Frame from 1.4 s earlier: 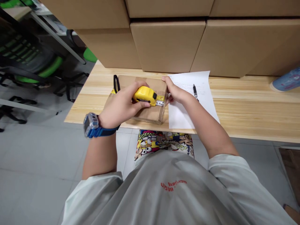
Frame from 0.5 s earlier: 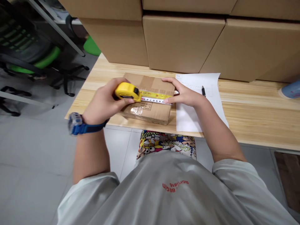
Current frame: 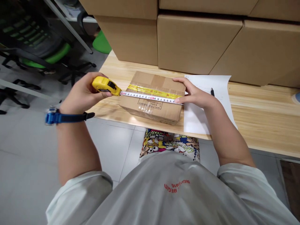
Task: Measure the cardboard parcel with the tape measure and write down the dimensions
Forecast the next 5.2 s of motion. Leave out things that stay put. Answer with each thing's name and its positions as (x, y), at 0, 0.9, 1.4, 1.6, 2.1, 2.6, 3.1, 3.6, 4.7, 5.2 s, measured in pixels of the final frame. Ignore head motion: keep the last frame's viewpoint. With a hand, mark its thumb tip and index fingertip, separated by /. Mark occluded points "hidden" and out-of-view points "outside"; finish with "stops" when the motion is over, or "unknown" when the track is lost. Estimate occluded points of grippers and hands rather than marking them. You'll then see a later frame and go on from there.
yellow tape measure: (106, 86) (157, 95) (153, 79) (157, 75) (157, 80) (136, 98) (105, 123) (155, 80) (113, 88) (142, 94)
small cardboard parcel with yellow tape: (153, 97) (153, 97) (151, 101) (150, 102) (149, 105) (148, 101) (148, 101) (151, 106) (142, 110) (146, 100)
left hand: (117, 93)/(108, 79) (161, 103)/(155, 86) (159, 85)/(150, 76) (160, 81)/(155, 73) (159, 85)/(155, 77) (138, 104)/(131, 91) (108, 127)/(100, 115) (156, 84)/(151, 76) (120, 95)/(106, 83) (147, 105)/(146, 82)
right hand: (175, 103)/(170, 80) (172, 102)/(168, 81) (170, 95)/(170, 84) (165, 100)/(167, 80) (166, 100)/(163, 78) (168, 101)/(161, 82) (168, 99)/(161, 81) (167, 100)/(158, 82) (159, 117)/(158, 93) (165, 122)/(169, 72)

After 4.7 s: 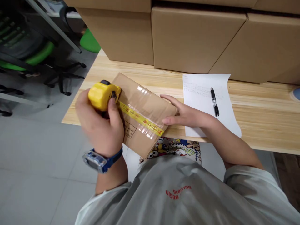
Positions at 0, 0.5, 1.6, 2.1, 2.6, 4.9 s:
yellow tape measure: (104, 95) (140, 104) (87, 87) (56, 90) hidden hidden
small cardboard parcel with yellow tape: (140, 115) (144, 105) (138, 103) (137, 103) (139, 104) (154, 109)
black pen: (214, 102) (214, 102) (214, 102) (214, 102) (214, 102) (234, 83)
left hand: (114, 103)/(95, 88) (147, 116)/(144, 88) (94, 102)/(85, 73) (57, 107)/(51, 72) unknown
right hand: (160, 125)/(156, 96) (167, 130)/(169, 74) (164, 125)/(165, 99) (163, 125)/(163, 96) (163, 126)/(163, 92) (210, 94)/(214, 95)

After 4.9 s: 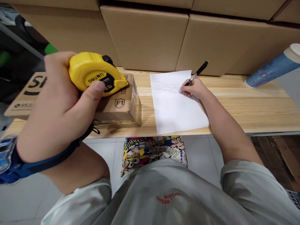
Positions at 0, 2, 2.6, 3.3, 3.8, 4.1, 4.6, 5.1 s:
yellow tape measure: hidden (132, 95) (131, 90) (126, 89) (109, 91) (74, 95) (5, 96) (47, 88)
black pen: (195, 76) (182, 91) stops

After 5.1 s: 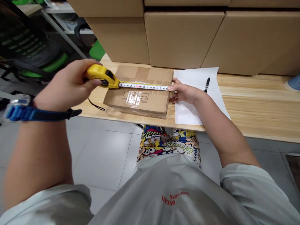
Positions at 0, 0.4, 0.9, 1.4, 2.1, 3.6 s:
yellow tape measure: (102, 76) (151, 83) (160, 82) (145, 67) (136, 80) (140, 85)
small cardboard parcel with yellow tape: (140, 91) (140, 91) (140, 91) (142, 94) (144, 96) (137, 105)
left hand: (103, 84)/(100, 65) (157, 88)/(152, 73) (164, 88)/(160, 74) (145, 67)/(142, 63) (136, 87)/(129, 76) (141, 91)/(135, 84)
right hand: (166, 92)/(165, 82) (163, 93)/(162, 83) (167, 86)/(162, 83) (162, 94)/(162, 86) (160, 82)/(167, 88) (161, 89)/(149, 83)

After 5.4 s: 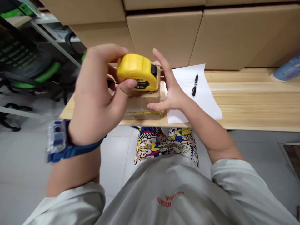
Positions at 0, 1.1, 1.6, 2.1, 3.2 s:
yellow tape measure: (138, 72) (105, 76) hidden hidden (138, 69)
small cardboard parcel with yellow tape: (129, 95) (123, 99) (120, 98) stops
left hand: (137, 82)/(130, 54) (97, 86)/(100, 59) unknown
right hand: (145, 110)/(147, 53) (143, 112)/(138, 82) (143, 109)/(138, 79) (145, 109)/(140, 78) (196, 66)/(198, 67)

